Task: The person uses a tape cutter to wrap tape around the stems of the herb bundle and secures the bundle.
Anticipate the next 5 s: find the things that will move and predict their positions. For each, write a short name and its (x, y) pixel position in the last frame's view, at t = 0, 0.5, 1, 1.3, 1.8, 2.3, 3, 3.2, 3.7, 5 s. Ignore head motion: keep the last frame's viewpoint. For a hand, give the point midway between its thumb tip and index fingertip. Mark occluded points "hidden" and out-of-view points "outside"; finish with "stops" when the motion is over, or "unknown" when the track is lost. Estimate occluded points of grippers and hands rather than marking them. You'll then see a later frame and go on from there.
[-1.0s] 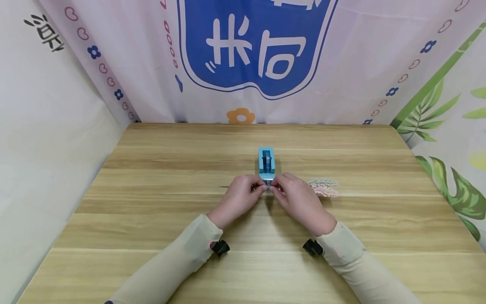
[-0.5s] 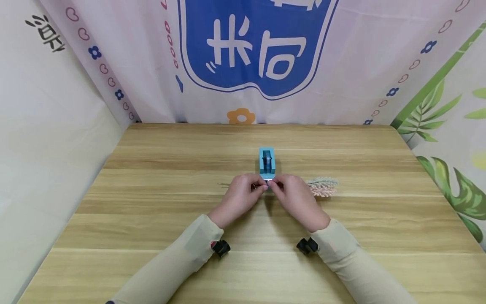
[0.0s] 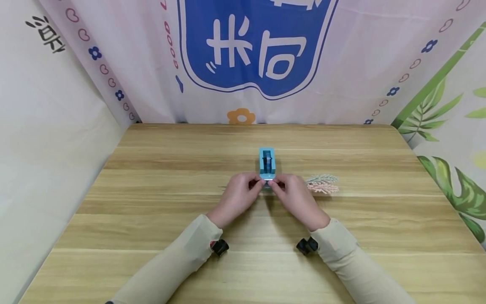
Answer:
left hand: (258, 184) (257, 168) (258, 167) (258, 167) (258, 167) (258, 168) (259, 168) (259, 168) (258, 168) (260, 190)

